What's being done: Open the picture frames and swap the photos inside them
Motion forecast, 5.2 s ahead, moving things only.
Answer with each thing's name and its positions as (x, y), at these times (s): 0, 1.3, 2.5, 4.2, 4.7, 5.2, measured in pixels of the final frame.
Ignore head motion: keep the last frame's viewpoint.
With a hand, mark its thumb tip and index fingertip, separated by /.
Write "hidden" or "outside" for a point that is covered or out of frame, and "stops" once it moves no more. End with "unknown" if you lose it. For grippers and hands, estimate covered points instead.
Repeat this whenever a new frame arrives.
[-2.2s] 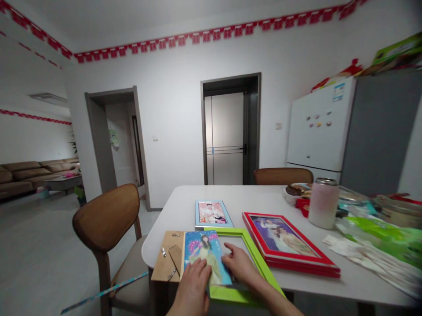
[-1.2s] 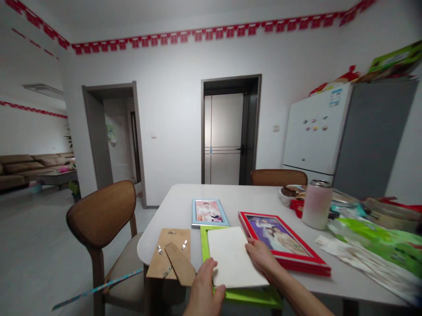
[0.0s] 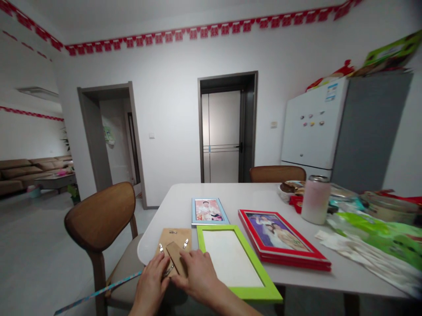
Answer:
lime green picture frame: (231, 257) (223, 257) (218, 257) (222, 266) (223, 238) (267, 216)
blue photo of a woman in a gown: (229, 256) hidden hidden hidden hidden (266, 215)
brown backing board with stand (green frame's): (173, 250) (224, 258) (216, 255) (221, 268) (226, 239) hidden
left hand: (162, 279)/(169, 257) (227, 306)/(221, 270) (219, 301)/(215, 267) (216, 302)/(220, 287) (228, 274)/(229, 257) (255, 232)/(240, 215)
right hand: (177, 276)/(179, 255) (237, 251)/(233, 253) (233, 296)/(221, 284) (214, 231)/(216, 236) (241, 238)/(233, 238) (290, 219)/(286, 211)

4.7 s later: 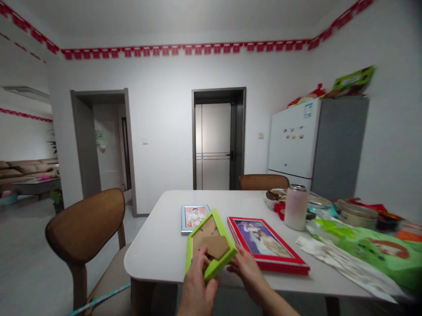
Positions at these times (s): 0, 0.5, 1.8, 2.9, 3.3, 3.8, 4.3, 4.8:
lime green picture frame: (210, 245) (251, 223) (262, 239) stops
blue photo of a woman in a gown: hidden (250, 222) (261, 238) stops
light blue picture frame: (194, 218) (194, 218) (198, 241) (192, 257) (195, 261) stops
pink photo of a person in white: (195, 217) (195, 217) (199, 239) hidden hidden hidden hidden hidden
left hand: (214, 280)/(215, 264) (240, 239)/(227, 222) (212, 285)/(206, 254) (179, 285)/(167, 265) (189, 293)/(187, 269) (209, 306)/(209, 278) (193, 302)/(191, 287) (193, 306)/(189, 289)
right hand: (227, 244)/(220, 245) (273, 226)/(270, 219) (220, 274)/(207, 257) (213, 300)/(199, 278) (211, 277)/(205, 261) (212, 277)/(203, 264) (217, 252)/(213, 253) (188, 258)/(186, 258)

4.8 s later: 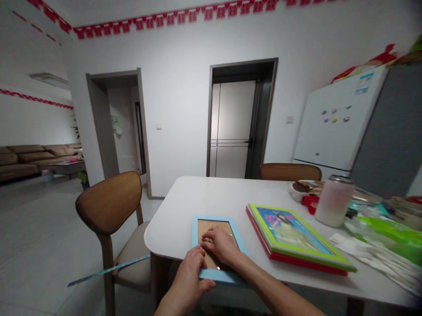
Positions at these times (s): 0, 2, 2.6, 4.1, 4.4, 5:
light blue picture frame: (219, 247) (224, 246) (229, 232) (231, 255) stops
brown backing board with stand (blue frame's): (216, 243) (177, 238) (172, 238) stops
cream printed paper insert: hidden (217, 243) (222, 225) (212, 230) (231, 245) (226, 244)
left hand: (212, 287)/(208, 271) (173, 235)/(173, 224) (233, 246)/(221, 221) (199, 235)/(201, 230) (211, 261)/(207, 243) (214, 276)/(211, 250)
right hand: (206, 241)/(203, 241) (247, 243)/(244, 227) (240, 228)/(241, 210) (228, 231)/(223, 223) unknown

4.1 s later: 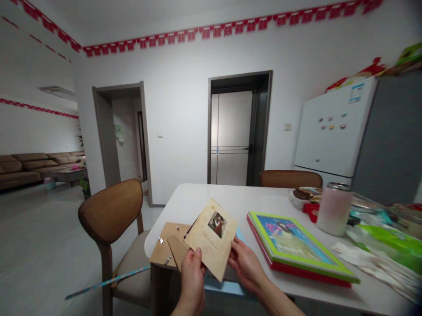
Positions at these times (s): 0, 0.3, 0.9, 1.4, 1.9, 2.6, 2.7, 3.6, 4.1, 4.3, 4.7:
light blue picture frame: (229, 268) (229, 268) (229, 268) (224, 255) (223, 252) (226, 256) (226, 256) (222, 254) (219, 250) (215, 248) (212, 250)
brown backing board with stand (blue frame's): (171, 246) (171, 246) (171, 246) (171, 246) (171, 246) (175, 246) (175, 246) (222, 252) (218, 248) (215, 246) (212, 248)
cream printed paper insert: (212, 238) (231, 254) (226, 252) (223, 252) (221, 250) (223, 252) (223, 252) hidden hidden hidden hidden
left hand: (199, 243)/(201, 238) (212, 270)/(207, 252) (214, 286)/(212, 259) (216, 285)/(216, 266) (216, 286)/(216, 268) (166, 273)/(169, 247) (161, 268)/(163, 246) (219, 278)/(219, 269) (211, 265)/(215, 266) (211, 265)/(216, 268) (224, 291)/(213, 273)

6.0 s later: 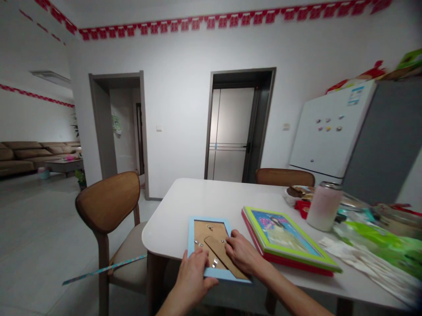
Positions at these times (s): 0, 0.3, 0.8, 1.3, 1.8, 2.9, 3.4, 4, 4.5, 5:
lime green picture frame: (284, 234) (284, 234) (284, 234) (284, 234) (284, 234) (284, 234) (284, 234) (284, 234) (242, 230) (216, 203)
light blue picture frame: (215, 248) (213, 244) (214, 246) (214, 248) (214, 251) (214, 254) (224, 225) (283, 228) (240, 212) (215, 200)
pink photo of a person in white: hidden hidden hidden hidden hidden hidden (272, 213) (302, 225) (247, 207) (223, 196)
stacked red picture frames: (286, 262) (286, 262) (286, 262) (286, 262) (286, 262) (286, 262) (286, 262) (286, 262) (243, 234) (221, 215)
left hand: (217, 282)/(212, 260) (216, 283)/(212, 258) (213, 282)/(209, 265) (214, 288)/(207, 266) (213, 290)/(207, 267) (219, 284)/(219, 272) (227, 225)/(223, 220) (269, 238)/(263, 225) unknown
right hand: (227, 242)/(227, 249) (224, 260)/(213, 255) (213, 250)/(206, 254) (201, 243)/(196, 247) (211, 227)/(206, 230) (213, 218)/(214, 223) (238, 235)/(232, 232) (315, 234)/(306, 231) (256, 218)/(253, 220) (234, 197)/(239, 189)

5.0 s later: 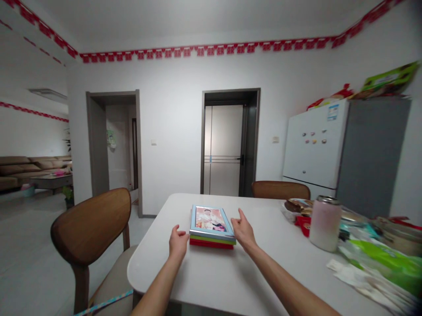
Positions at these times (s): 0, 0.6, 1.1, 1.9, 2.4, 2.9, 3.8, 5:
light blue picture frame: (211, 221) (211, 221) (211, 221) (224, 247) (226, 298) (225, 294) (223, 291) (222, 289)
brown backing board with stand (blue frame's): hidden hidden hidden hidden (226, 297) (225, 293) (222, 287) (221, 287)
pink photo of a person in white: (210, 219) (210, 219) (210, 219) (230, 255) hidden hidden hidden hidden
left hand: (192, 230)/(184, 220) (223, 209)/(207, 190) (188, 206)/(202, 229) (220, 276)/(218, 255) outside outside outside outside
right hand: (232, 217)/(236, 208) (229, 212)/(228, 191) (216, 208)/(213, 229) (243, 247)/(235, 230) (249, 291)/(236, 276) (244, 283)/(236, 277) (216, 301)/(208, 294) (231, 299)/(224, 283)

